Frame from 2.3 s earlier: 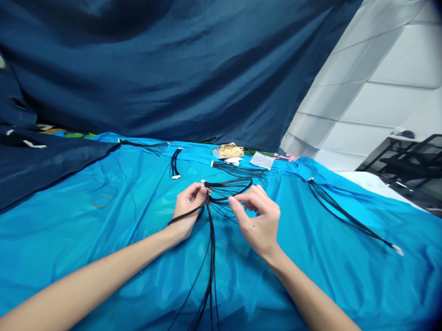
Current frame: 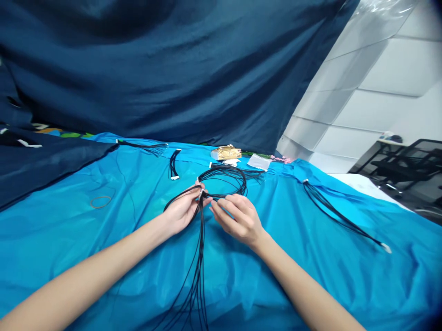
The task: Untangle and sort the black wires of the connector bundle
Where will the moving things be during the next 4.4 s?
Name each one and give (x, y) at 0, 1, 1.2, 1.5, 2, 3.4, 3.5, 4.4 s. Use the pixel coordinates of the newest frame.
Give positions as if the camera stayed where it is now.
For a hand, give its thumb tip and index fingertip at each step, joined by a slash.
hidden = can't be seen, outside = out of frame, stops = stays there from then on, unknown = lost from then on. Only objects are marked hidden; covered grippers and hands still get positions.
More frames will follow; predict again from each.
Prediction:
right hand: (215, 209)/(211, 206) (211, 208)/(208, 205) (212, 209)/(209, 207) (211, 211)/(207, 206) (211, 209)/(208, 206) (229, 197)/(226, 193) stops

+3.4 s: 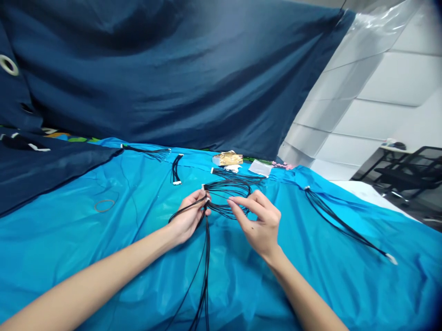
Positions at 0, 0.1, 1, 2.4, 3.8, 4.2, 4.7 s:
black wire bundle with white connectors: (213, 203) (213, 204) (213, 204) (217, 214) stops
left hand: (211, 196)/(210, 196) (211, 195)/(209, 194) (210, 193)/(212, 197) (218, 203)/(219, 208) (216, 198)/(219, 210) stops

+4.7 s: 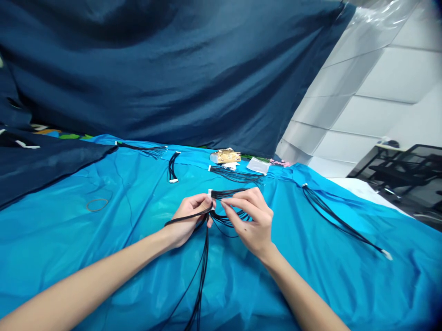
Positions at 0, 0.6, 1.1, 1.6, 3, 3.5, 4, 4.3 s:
black wire bundle with white connectors: (214, 212) (214, 213) (208, 205) (209, 206) (210, 205) (213, 208) stops
left hand: (213, 197)/(216, 209) (214, 200)/(218, 210) (211, 199)/(209, 198) (212, 201)/(210, 200) (206, 191)/(209, 198) (209, 194)/(212, 202) (210, 196)/(211, 205) (212, 198)/(212, 207)
right hand: (226, 203)/(223, 203) (222, 204)/(218, 203) (212, 217)/(204, 216) (210, 216)/(206, 221) (226, 203)/(221, 196) (224, 203)/(222, 208) stops

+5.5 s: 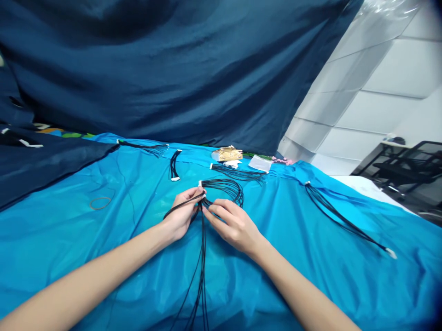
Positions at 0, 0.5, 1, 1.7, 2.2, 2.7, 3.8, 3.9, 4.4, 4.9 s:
black wire bundle with white connectors: (207, 201) (210, 202) (212, 202) (212, 203) (212, 205) (213, 205) (213, 207) stops
left hand: (208, 194)/(206, 192) (207, 195)/(208, 192) (207, 197)/(210, 194) (208, 195)/(210, 193) (209, 197)/(209, 194) (214, 196)/(213, 196) (213, 191)/(215, 198) (212, 191)/(215, 198) (214, 192)/(216, 201) (215, 194)/(218, 204)
right hand: (211, 220)/(202, 213) (212, 214)/(208, 212) (212, 213)/(213, 216) (226, 197)/(220, 197) (257, 177)/(252, 167) (231, 197)/(228, 196) (229, 198)/(227, 201) (229, 198)/(226, 200) (227, 200)/(226, 205) (222, 203)/(220, 202)

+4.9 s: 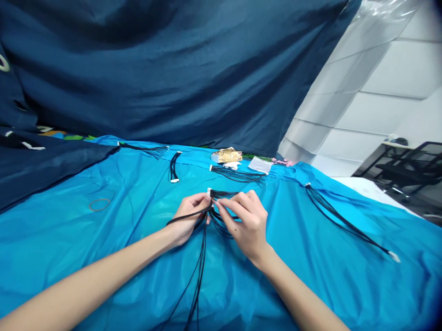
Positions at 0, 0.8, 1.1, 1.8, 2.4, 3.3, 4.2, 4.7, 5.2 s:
black wire bundle with white connectors: (213, 211) (209, 207) (207, 208) (208, 207) (208, 206) (212, 206) (214, 209) (210, 203) (206, 201)
left hand: (213, 195)/(216, 206) (212, 199)/(210, 203) (210, 198)/(208, 201) (210, 198)/(209, 202) (208, 194)/(209, 200) (207, 194)/(211, 204) (213, 198)/(212, 210) (208, 191)/(210, 199) (205, 193)/(204, 191)
right hand: (220, 204)/(218, 204) (209, 223)/(201, 218) (207, 224)/(201, 221) (209, 221)/(203, 219) (258, 180)/(252, 170) (223, 203)/(221, 208) (222, 204)/(221, 210) (220, 208)/(215, 200) (207, 217)/(203, 214)

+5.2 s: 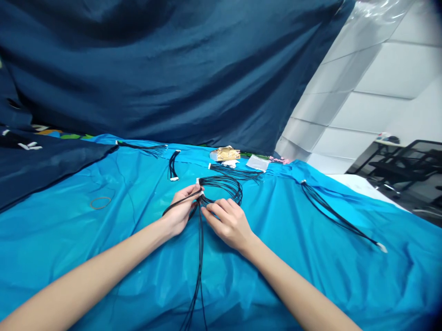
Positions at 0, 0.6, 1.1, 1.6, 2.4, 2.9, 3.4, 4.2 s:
right hand: (207, 214)/(204, 211) (210, 210)/(208, 208) (210, 211)/(210, 213) (211, 211)/(210, 214) (209, 209)/(212, 213) (211, 210)/(208, 204) (216, 206)/(210, 204) (267, 175)/(269, 162)

